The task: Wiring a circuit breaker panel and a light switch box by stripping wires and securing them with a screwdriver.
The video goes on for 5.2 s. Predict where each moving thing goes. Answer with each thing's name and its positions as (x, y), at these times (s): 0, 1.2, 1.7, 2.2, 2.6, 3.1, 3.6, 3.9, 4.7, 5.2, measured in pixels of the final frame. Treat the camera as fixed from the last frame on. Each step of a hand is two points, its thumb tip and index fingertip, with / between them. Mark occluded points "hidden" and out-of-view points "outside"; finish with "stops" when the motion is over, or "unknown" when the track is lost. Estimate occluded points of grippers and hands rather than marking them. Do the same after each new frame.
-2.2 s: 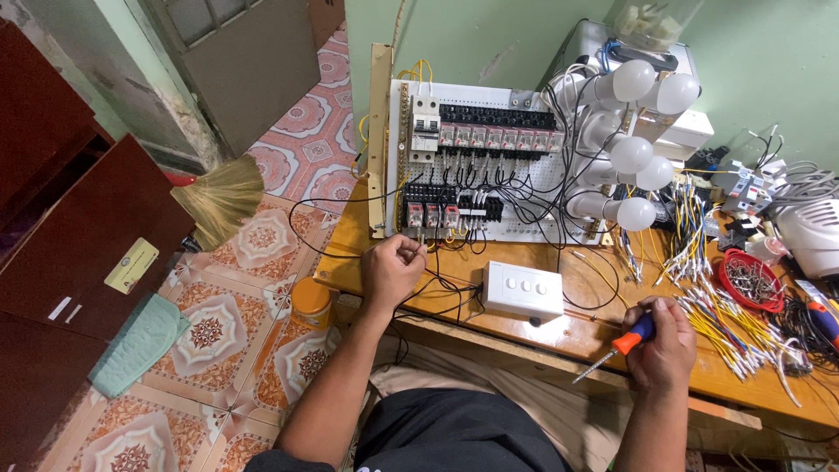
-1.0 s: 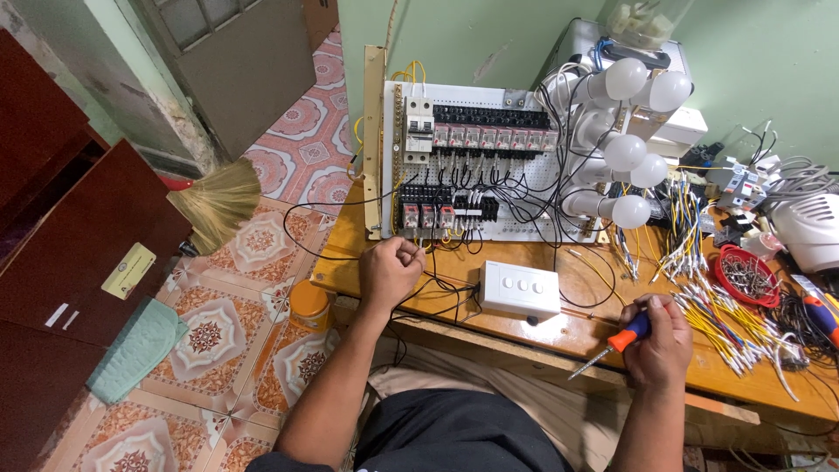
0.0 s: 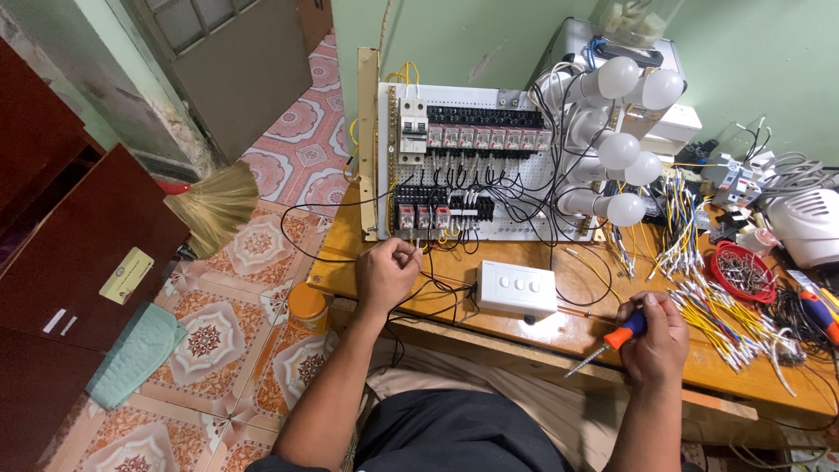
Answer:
orange and blue screwdriver: (613, 340) (614, 341) (615, 342) (614, 341) (612, 337) (504, 295) (421, 250) (416, 247) hidden hidden
black wire with white ferrule: (422, 285) (393, 313) (410, 303) (411, 300) (409, 298) (415, 296) (405, 302) (402, 302) hidden hidden
left hand: (416, 254)/(411, 261) (331, 233)/(331, 236) (409, 257)/(402, 259) (409, 253)/(403, 260) (409, 252)/(403, 258) (408, 253)/(404, 254) (407, 255)/(404, 256) (405, 256)/(403, 257) (394, 259)/(397, 251) (402, 256)/(402, 253)
right hand: (648, 299)/(642, 301) (651, 299)/(640, 301) (652, 299)/(641, 302) (648, 300)/(645, 306) (651, 297)/(641, 302) (516, 311)/(535, 311) (422, 269)/(420, 271) (414, 269)/(415, 271) (401, 273)/(388, 270) (407, 268)/(394, 258)

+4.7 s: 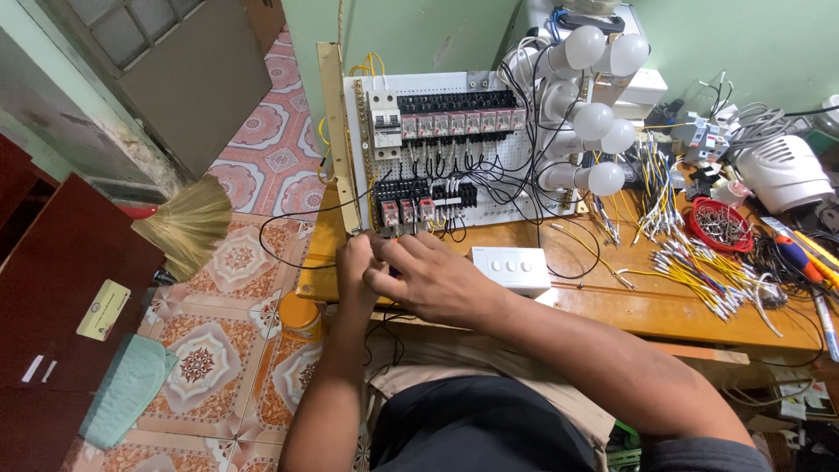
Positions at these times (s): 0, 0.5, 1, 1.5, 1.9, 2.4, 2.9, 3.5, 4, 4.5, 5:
orange and blue screwdriver: hidden hidden hidden hidden hidden (524, 268) (524, 280) (520, 285) (499, 292) (483, 297) (481, 295)
left hand: (378, 260)/(380, 251) (386, 255)/(385, 252) (385, 256)/(383, 256) (388, 256)/(387, 254) (395, 253)/(391, 253) (391, 253)/(388, 257) (392, 251)/(390, 254) (392, 246)/(390, 253) stops
right hand: (386, 275)/(373, 274) (392, 269)/(377, 260) (389, 264)/(376, 259) (387, 265)/(376, 261) (418, 272)/(410, 264) (552, 268)/(568, 261) (552, 277)/(563, 271) (545, 283)/(555, 275) (523, 291)/(533, 283) (502, 296)/(509, 288) (501, 298)/(506, 288)

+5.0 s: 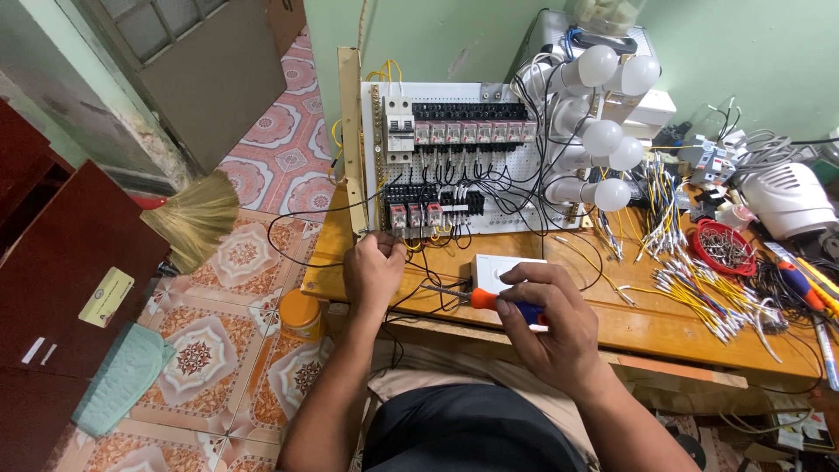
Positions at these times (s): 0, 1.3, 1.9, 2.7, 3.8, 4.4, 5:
orange and blue screwdriver: (486, 300) (415, 245) (407, 250) hidden (401, 251) (401, 240) (447, 255)
black wire with white ferrule: (410, 292) (404, 295) (400, 300) (398, 302) (396, 301) (397, 301) (413, 291)
right hand: (505, 305)/(511, 295) (420, 258)/(414, 259) (410, 269)/(399, 256) (402, 270)/(386, 250) (408, 269)/(391, 250) (401, 266)/(408, 259) (442, 265)/(453, 240)

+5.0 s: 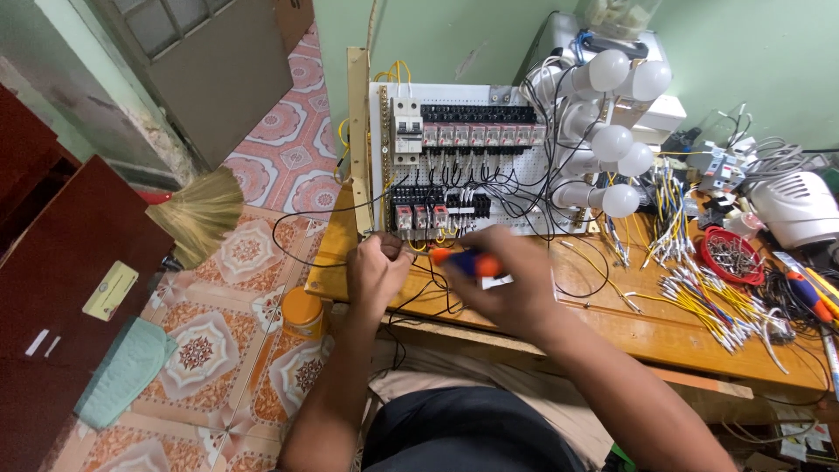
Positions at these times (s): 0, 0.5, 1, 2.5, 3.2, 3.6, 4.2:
orange and blue screwdriver: (452, 260) (536, 281) (499, 268) (500, 282) (506, 284) (532, 305) (519, 434)
black wire with white ferrule: (417, 294) (422, 289) (445, 276) stops
black wire with white ferrule: hidden hidden hidden (295, 352) (285, 385) (429, 408) (473, 396)
left hand: (404, 254)/(397, 253) (405, 259)/(394, 252) (401, 262)/(395, 262) (194, 412)/(199, 389) (155, 437)/(174, 406) outside (451, 362)/(463, 367)
right hand: (447, 269)/(459, 244) (518, 299)/(513, 280) (476, 275)/(488, 270) (481, 299)/(493, 272) (484, 300)/(496, 273) (502, 307)/(511, 289) (488, 443)/(493, 416)

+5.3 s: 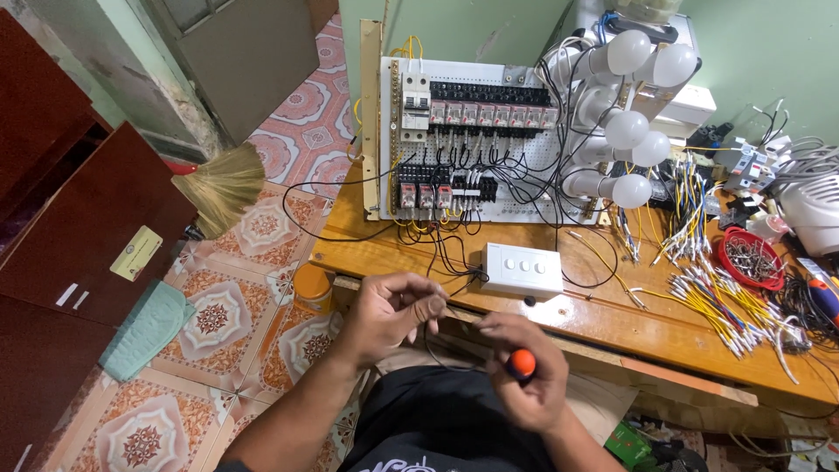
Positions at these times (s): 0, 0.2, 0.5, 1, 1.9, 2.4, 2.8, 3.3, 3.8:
orange and blue screwdriver: (522, 364) (528, 333) (502, 316) (499, 331) (503, 308) (504, 307) (453, 361) (441, 362) (444, 372)
black wire with white ferrule: (461, 308) (463, 307) (456, 306) (456, 316) (455, 300) (454, 304) (412, 349) (403, 304) (414, 303)
left hand: (441, 308)/(442, 298) (443, 301)/(442, 294) (456, 322)/(456, 312) (456, 326)/(458, 327) (450, 301)/(455, 297) (447, 313)/(447, 312) (401, 329)/(402, 326) (377, 225)/(375, 226) (408, 226)/(401, 236)
right hand: (495, 359)/(485, 337) (490, 322)/(490, 307) (462, 310)/(467, 294) (475, 314)/(473, 310) (471, 294)/(477, 291) (469, 298)/(473, 291) (445, 394)/(410, 359) (423, 378)/(426, 353) (423, 391)/(440, 373)

